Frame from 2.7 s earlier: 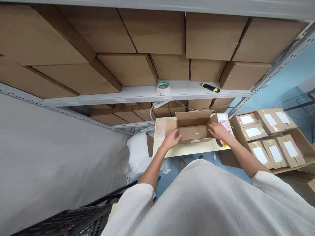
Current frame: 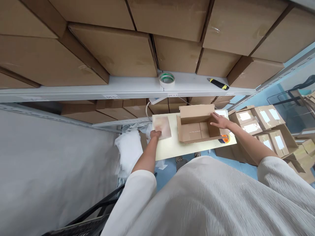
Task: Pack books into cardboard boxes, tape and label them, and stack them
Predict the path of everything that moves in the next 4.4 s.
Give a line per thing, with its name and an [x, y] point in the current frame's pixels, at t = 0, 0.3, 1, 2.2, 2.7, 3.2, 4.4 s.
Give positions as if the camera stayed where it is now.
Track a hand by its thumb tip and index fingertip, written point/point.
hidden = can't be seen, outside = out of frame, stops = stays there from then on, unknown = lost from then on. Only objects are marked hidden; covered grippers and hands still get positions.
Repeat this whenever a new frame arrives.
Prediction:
pale pink book: [162, 127] [161, 122] [206, 129] [214, 133] [214, 133] [214, 133] hidden
left hand: [163, 132]/[159, 129] [157, 126]/[154, 124] [190, 124]/[189, 121] [187, 140]/[183, 132] [185, 133]/[179, 124] [185, 133]/[177, 122] [191, 136]/[191, 128]
right hand: [210, 124]/[210, 113] [211, 123]/[210, 113] [215, 123]/[212, 113] [220, 119]/[214, 120] [218, 114]/[215, 109] unknown

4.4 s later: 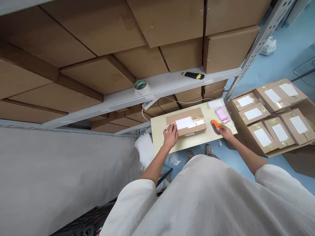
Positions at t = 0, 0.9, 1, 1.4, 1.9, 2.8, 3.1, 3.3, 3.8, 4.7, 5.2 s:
orange and blue tape dispenser: [217, 127] [218, 119] [217, 115] [188, 116] [185, 117] [189, 116] [190, 116] [191, 116] [192, 118] [185, 119] [184, 118]
left hand: [177, 132]/[178, 124] [177, 131]/[178, 124] [177, 131]/[178, 124] [177, 131]/[178, 124] [177, 132]/[178, 124] [180, 115]/[178, 112] [180, 116]/[177, 113] [180, 117]/[176, 114] [182, 119]/[177, 115] [169, 121]/[164, 119] [159, 126]/[154, 125]
right hand: [219, 129]/[218, 129] [223, 121]/[221, 121] [223, 116]/[221, 116] [197, 113]/[195, 114] [191, 118]/[194, 114] [194, 122]/[197, 116] [196, 122]/[198, 116] [196, 122]/[199, 116] [196, 123]/[194, 114] [194, 124]/[191, 118] [191, 122]/[191, 116]

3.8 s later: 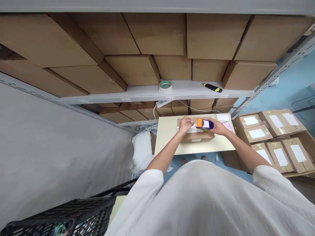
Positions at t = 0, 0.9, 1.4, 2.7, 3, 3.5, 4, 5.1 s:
orange and blue tape dispenser: [205, 124] [198, 124] [197, 123] [196, 123] [195, 123] [195, 124] [222, 124] [220, 127]
left hand: [194, 123]/[190, 119] [181, 123]/[177, 120] [170, 126]/[165, 124] [177, 132]/[176, 128] [177, 129]/[178, 123] [184, 134]/[182, 121] stops
right hand: [206, 130]/[206, 121] [205, 130]/[203, 125] [202, 128]/[202, 123] [198, 129]/[201, 123] [199, 128]/[200, 123] [203, 129]/[200, 124] [229, 128]/[227, 124] [228, 130]/[224, 126]

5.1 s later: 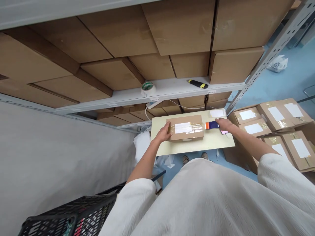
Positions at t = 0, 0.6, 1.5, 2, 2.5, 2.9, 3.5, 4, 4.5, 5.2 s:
orange and blue tape dispenser: [212, 125] [207, 129] [181, 96] [172, 86] stops
left hand: [172, 135]/[170, 122] [172, 135]/[170, 121] [173, 135]/[171, 122] [174, 135]/[173, 123] [171, 136]/[171, 125] [185, 130]/[187, 120] [214, 127]/[216, 121] [215, 122]/[215, 118] [219, 114]/[219, 109] [217, 113]/[218, 110]
right hand: [221, 127]/[216, 123] [211, 131]/[209, 126] [186, 100]/[187, 96] [175, 89]/[176, 83] [204, 107]/[202, 106] [225, 116]/[223, 115] [221, 119]/[221, 117] [223, 115]/[221, 113] [223, 111]/[221, 109] [221, 111]/[221, 110]

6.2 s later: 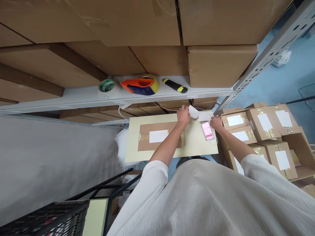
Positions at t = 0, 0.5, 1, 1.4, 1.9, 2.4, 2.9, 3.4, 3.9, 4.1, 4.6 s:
small cardboard box: [160, 136] [160, 136] [160, 136] [160, 136] [161, 139] [162, 138] [162, 138] [163, 138] [162, 138] [163, 137] [184, 138]
white adhesive label: [194, 113] [186, 117] [171, 124] [166, 129] [168, 133] [168, 133] [167, 134] [167, 134] [167, 133] [169, 133] [188, 132]
left hand: [186, 114]/[190, 111] [179, 117]/[181, 112] [155, 125]/[154, 117] [148, 134]/[144, 126] [151, 138]/[150, 128] [151, 138]/[152, 130] [156, 145]/[161, 135] [157, 147]/[155, 133] [150, 146]/[145, 135] [151, 145]/[147, 135] [169, 144]/[166, 131]
right hand: [210, 121]/[210, 120] [199, 124]/[199, 119] [173, 126]/[176, 125] [165, 132]/[167, 127] [169, 135]/[168, 127] [170, 135]/[169, 128] [160, 146]/[162, 134] [162, 147]/[168, 132] [174, 140]/[183, 131] [176, 142]/[185, 132] [197, 148]/[209, 139]

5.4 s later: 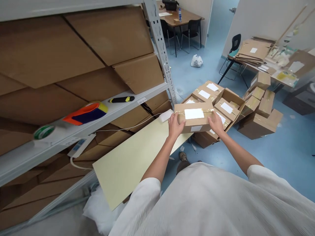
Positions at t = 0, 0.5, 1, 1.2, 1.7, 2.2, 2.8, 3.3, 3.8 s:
small cardboard box: [194, 117] [218, 103] [243, 90] [244, 87] [237, 90] [235, 92] [237, 89] [236, 91] [232, 91]
white adhesive label: [194, 113] [219, 100] [240, 87] [241, 85] [237, 88] [234, 91] [236, 87] [234, 89] [230, 90]
left hand: [184, 121]/[178, 112] [205, 104]/[205, 95] [226, 90]/[229, 82] [228, 89]/[230, 81] [227, 89]/[229, 83] [227, 93]/[227, 86] [233, 88]/[229, 82] [230, 89]/[227, 83] [227, 90]/[224, 84]
right hand: [209, 117]/[212, 110] [232, 108]/[238, 104] [252, 97]/[259, 94] [253, 95]/[260, 90] [246, 99]/[250, 96] [243, 98]/[248, 95] [244, 91]/[249, 91] [242, 93]/[247, 92] [240, 94]/[246, 91]

